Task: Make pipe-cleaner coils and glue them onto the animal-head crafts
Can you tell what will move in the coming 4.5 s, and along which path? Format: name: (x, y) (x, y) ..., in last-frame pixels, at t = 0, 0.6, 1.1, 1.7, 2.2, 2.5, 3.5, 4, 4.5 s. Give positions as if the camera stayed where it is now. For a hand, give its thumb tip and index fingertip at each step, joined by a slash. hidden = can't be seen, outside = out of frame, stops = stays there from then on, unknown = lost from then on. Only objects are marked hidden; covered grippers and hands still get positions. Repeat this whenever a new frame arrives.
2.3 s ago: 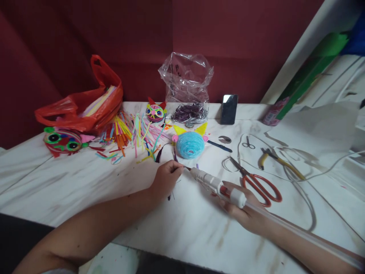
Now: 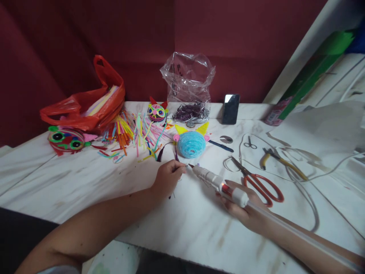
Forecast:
white hot glue gun: (218, 183) (217, 185) (277, 154) (250, 151) stops
dark purple tassel: (171, 192) (171, 193) (172, 192) (172, 190) (183, 187) (193, 189) (202, 179) (198, 180) (208, 187)
left hand: (185, 168)/(185, 170) (186, 169)/(186, 171) (187, 168)/(187, 169) (188, 170)/(189, 170) (189, 164)/(189, 148) (198, 164)/(196, 147) (209, 160)/(200, 151) (210, 161)/(199, 156) (198, 167)/(195, 164)
right hand: (222, 197)/(221, 200) (223, 197)/(220, 198) (257, 165)/(255, 156) (252, 161)/(258, 163) (233, 156)/(230, 156) (197, 166)/(194, 160) (211, 162)/(210, 158) (209, 164)/(209, 161) (203, 162)/(204, 170)

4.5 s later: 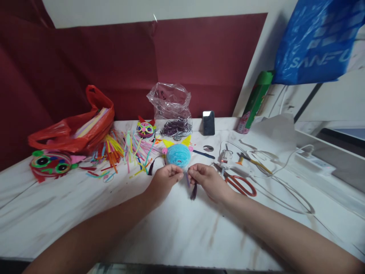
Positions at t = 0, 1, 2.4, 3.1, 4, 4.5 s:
blue-backed animal head with yellow ears: (178, 155) (178, 155) (184, 157) (184, 158) stops
dark purple tassel: (194, 190) (205, 173) stops
left hand: (184, 175)/(182, 172) (181, 142)/(180, 134) (181, 168)/(185, 143) (182, 170)/(186, 146) (182, 171)/(184, 146) (183, 172)/(188, 147)
right hand: (187, 169)/(189, 176) (191, 156)/(195, 159) (191, 153)/(195, 158) (192, 154)/(195, 158) (197, 156)/(196, 157) (194, 154)/(196, 156)

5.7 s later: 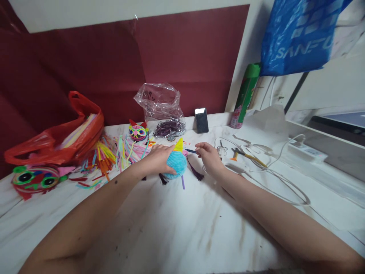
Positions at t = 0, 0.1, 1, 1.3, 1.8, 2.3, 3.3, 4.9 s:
left hand: (176, 174)/(177, 148) (176, 174)/(177, 148) (177, 176)/(179, 149) (177, 176)/(179, 149) (177, 176)/(178, 150) (178, 176)/(179, 149) (177, 176)/(180, 149) (171, 179)/(177, 156)
right hand: (198, 150)/(196, 148) (198, 150)/(196, 150) (186, 153)/(189, 157) (196, 146)/(194, 150) (194, 153)/(194, 155) (188, 156)/(190, 159) (186, 155)/(189, 158) (193, 145)/(187, 156)

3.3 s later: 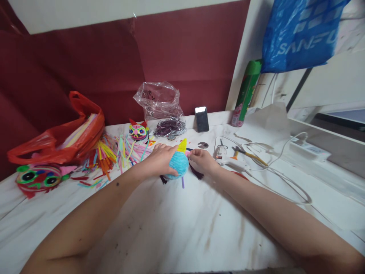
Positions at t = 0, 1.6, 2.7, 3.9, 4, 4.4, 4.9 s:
blue-backed animal head with yellow ears: (177, 163) (177, 165) (169, 164) (161, 156) (162, 153) (166, 162) (178, 156)
dark purple tassel: (197, 173) (197, 173) hidden hidden hidden (186, 185) (186, 181)
left hand: (177, 175)/(179, 148) (171, 177)/(177, 155) (162, 185)/(166, 170) (150, 170)/(153, 151) (150, 169)/(152, 149) (158, 172)/(157, 152) (150, 163)/(153, 158)
right hand: (185, 154)/(189, 157) (192, 144)/(186, 155) (185, 167)/(165, 163) (176, 162)/(181, 157) (177, 162)/(185, 156) (175, 178)/(170, 154) (191, 161)/(177, 149)

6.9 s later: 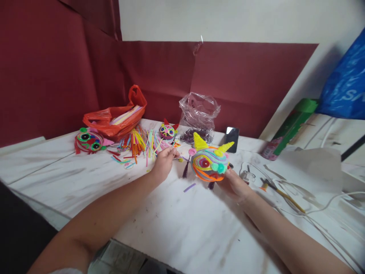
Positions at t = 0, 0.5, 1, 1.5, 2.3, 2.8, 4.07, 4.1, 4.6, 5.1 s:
blue-backed animal head with yellow ears: (210, 164) (213, 163) (211, 166) (214, 163) (205, 169) (212, 161) (210, 165) (209, 165) (205, 168) (199, 169)
left hand: (178, 149)/(179, 156) (180, 152)/(183, 152) (187, 159)/(186, 161) (163, 147)/(163, 148) (191, 160)/(187, 163) (205, 181)/(199, 168) (190, 161)/(190, 157) (188, 159)/(189, 157) (193, 163)/(190, 165) (195, 172)/(195, 159)
right hand: (224, 168)/(207, 160) (226, 167)/(212, 157) (225, 168)/(211, 162) (229, 166)/(214, 160) (220, 177)/(206, 163) (207, 171)/(224, 153) (205, 180)/(209, 162) (205, 180)/(208, 162) (203, 182)/(199, 169) (202, 185)/(204, 168)

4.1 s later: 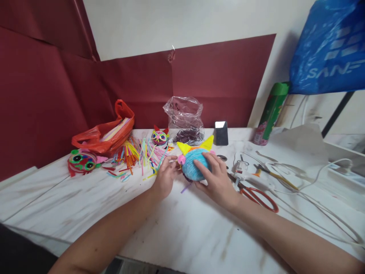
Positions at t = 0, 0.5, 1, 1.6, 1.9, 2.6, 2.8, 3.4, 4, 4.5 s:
blue-backed animal head with yellow ears: (196, 164) (194, 167) (188, 169) (187, 167) (185, 165) (187, 166) (189, 168) (189, 169) (185, 165) (181, 161)
dark purple tassel: hidden hidden hidden (202, 172) (201, 174) (203, 176) (203, 178) (207, 179) (204, 177) (197, 171)
left hand: (176, 161)/(178, 159) (182, 165)/(181, 166) (185, 172)/(185, 161) (184, 172)/(184, 162) (178, 168)/(182, 163) (183, 171)/(182, 158) (187, 174)/(185, 159) (186, 174)/(185, 160) (180, 167)/(182, 160) (175, 163)/(178, 157)
right hand: (196, 178)/(194, 161) (195, 180)/(189, 169) (193, 184)/(191, 167) (200, 174)/(198, 164) (210, 157)/(207, 159) (206, 157)/(201, 160) (204, 159)/(202, 162) (204, 160)/(202, 161) (212, 164)/(213, 170) (212, 163)/(211, 168)

